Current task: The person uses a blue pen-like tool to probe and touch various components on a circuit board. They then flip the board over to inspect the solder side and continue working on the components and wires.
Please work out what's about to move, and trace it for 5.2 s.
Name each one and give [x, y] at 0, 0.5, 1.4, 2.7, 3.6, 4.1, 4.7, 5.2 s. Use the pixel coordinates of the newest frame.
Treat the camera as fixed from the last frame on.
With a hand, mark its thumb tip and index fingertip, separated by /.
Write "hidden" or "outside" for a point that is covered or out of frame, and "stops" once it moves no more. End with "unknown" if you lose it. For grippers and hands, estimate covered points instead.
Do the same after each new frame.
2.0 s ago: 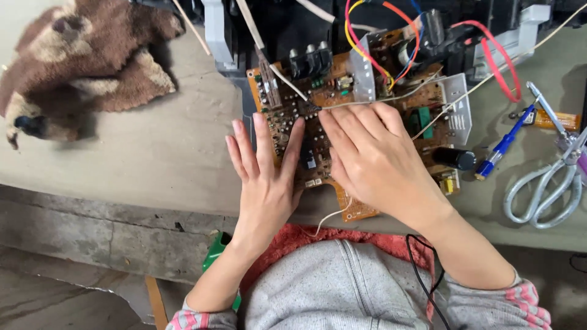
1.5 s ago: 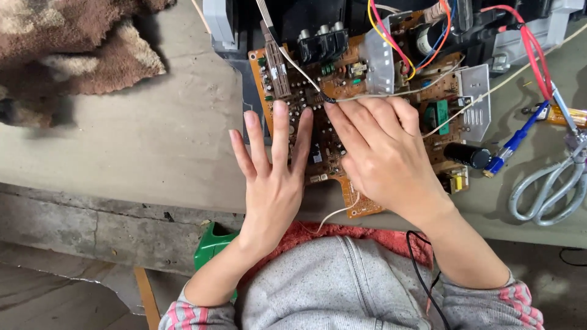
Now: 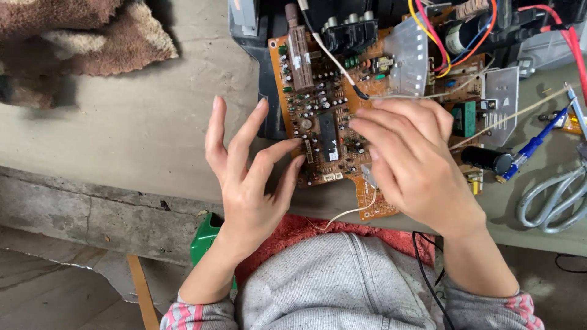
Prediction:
left hand: [296, 148]/[295, 144] [331, 131]/[327, 128] [338, 120]/[335, 138] [348, 80]/[362, 102] [350, 108]/[331, 125] [354, 108]/[335, 144] [356, 106]/[337, 139] [355, 113]/[341, 139]
right hand: [371, 143]/[353, 121] [360, 163]/[354, 123] [363, 156]/[354, 116] [369, 155]/[366, 124] [367, 157]/[363, 123] [368, 158]/[364, 122] [373, 159]/[360, 120] [373, 157]/[368, 117]

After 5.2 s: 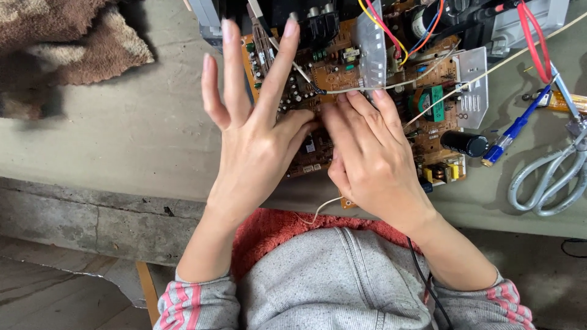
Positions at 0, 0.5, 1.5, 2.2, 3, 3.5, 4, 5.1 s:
left hand: [315, 102]/[307, 129] [305, 133]/[294, 130] [303, 106]/[307, 124] [319, 148]/[307, 145] [319, 138]/[312, 140] [319, 138]/[311, 141] [321, 135]/[316, 145] [329, 136]/[319, 141]
right hand: [338, 144]/[329, 105] [335, 147]/[327, 122] [337, 145]/[324, 116] [358, 165]/[343, 140] [339, 138]/[338, 126] [345, 137]/[339, 128] stops

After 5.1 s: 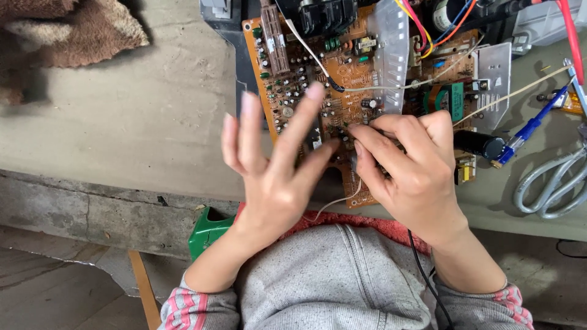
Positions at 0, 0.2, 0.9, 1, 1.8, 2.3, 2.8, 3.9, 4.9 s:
left hand: [342, 134]/[330, 139] [341, 136]/[327, 133] [340, 131]/[329, 142] [340, 129]/[330, 143] [345, 136]/[336, 146] [328, 170]/[321, 170] [334, 166]/[321, 168] stops
right hand: [362, 135]/[352, 127] [363, 133]/[354, 125] [364, 135]/[355, 125] [364, 135]/[356, 125] [365, 137]/[357, 124] [348, 174]/[349, 155] [344, 160]/[342, 155] stops

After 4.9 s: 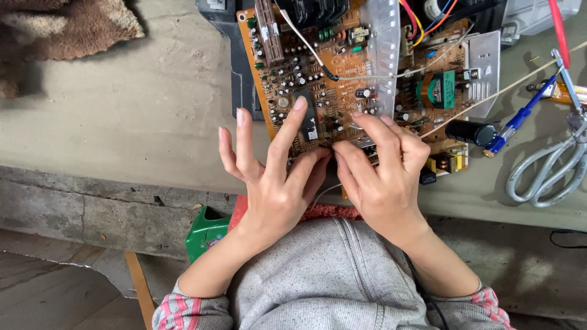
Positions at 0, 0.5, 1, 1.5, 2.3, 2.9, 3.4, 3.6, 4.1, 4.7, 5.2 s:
orange-brown circuit board: [366, 93] [366, 93] [366, 93] [366, 93] [366, 93] [366, 93] [366, 93] [366, 93] [367, 96] [362, 101] [361, 105]
left hand: [327, 149]/[316, 155] [328, 159]/[318, 156] [273, 166]/[264, 168] [269, 165]/[267, 165] [268, 156]/[260, 158] [273, 149]/[266, 146] [276, 151]/[265, 149] [268, 167]/[263, 147] [296, 179]/[284, 154] [293, 176]/[292, 143] [257, 143]/[258, 115]
right hand: [340, 145]/[340, 143] [338, 152]/[339, 141] [311, 174]/[314, 168] [284, 162]/[288, 158] [289, 162]/[293, 159] [296, 162]/[297, 159] [298, 172]/[299, 167] [356, 222]/[341, 214] [492, 152]/[541, 108] [470, 150]/[510, 115] [452, 176]/[503, 141]

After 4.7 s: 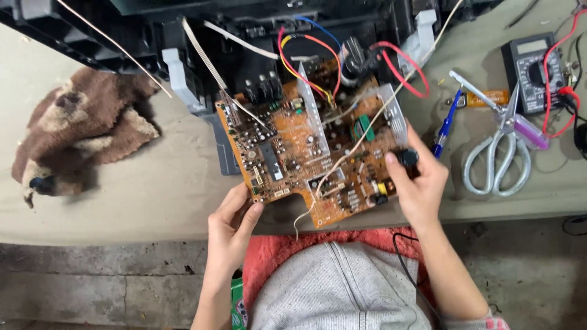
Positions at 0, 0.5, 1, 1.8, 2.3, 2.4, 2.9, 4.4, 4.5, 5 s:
orange-brown circuit board: [311, 142] [310, 145] [300, 134] stops
blue pen-like tester screwdriver: [446, 126] [446, 126] [446, 126] [446, 126] [446, 126] [446, 126] [446, 126] [446, 126] [446, 126] [493, 167]
left hand: [261, 204]/[257, 181] [233, 186]/[233, 167] [220, 172]/[217, 149] [325, 215]/[326, 200] [330, 208]/[326, 198] [330, 208]/[326, 196] [329, 192]/[321, 186] [322, 202]/[312, 195] [314, 204]/[306, 199] [314, 212]/[286, 195]
right hand: [388, 158]/[402, 127] [374, 179]/[397, 146] [369, 187]/[399, 154] [348, 208]/[350, 197] [342, 203]/[347, 188] [342, 200]/[347, 186] [330, 176]/[332, 172] [423, 151]/[409, 140] [453, 156]/[426, 127] [500, 174]/[488, 150]

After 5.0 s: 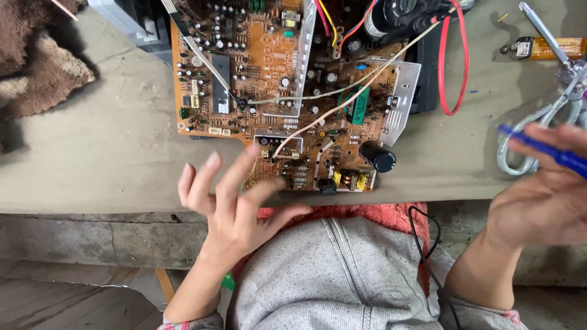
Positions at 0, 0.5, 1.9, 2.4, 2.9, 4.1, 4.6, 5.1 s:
blue pen-like tester screwdriver: [558, 156] [379, 180] [380, 165] [368, 181] [368, 181] [368, 175] [367, 180] [369, 182]
left hand: [312, 208]/[275, 182] [306, 188]/[250, 149] [289, 177]/[279, 139] [270, 169]/[277, 138] [269, 167]/[278, 139] [268, 167]/[280, 139] [268, 166]/[280, 138] [281, 174]/[281, 140]
right hand: outside/[570, 140] [336, 182]/[339, 165] [325, 159]/[335, 145] [316, 173]/[324, 160] [314, 171]/[322, 158] [318, 166]/[326, 153] [317, 170]/[325, 157] [320, 174]/[325, 165]

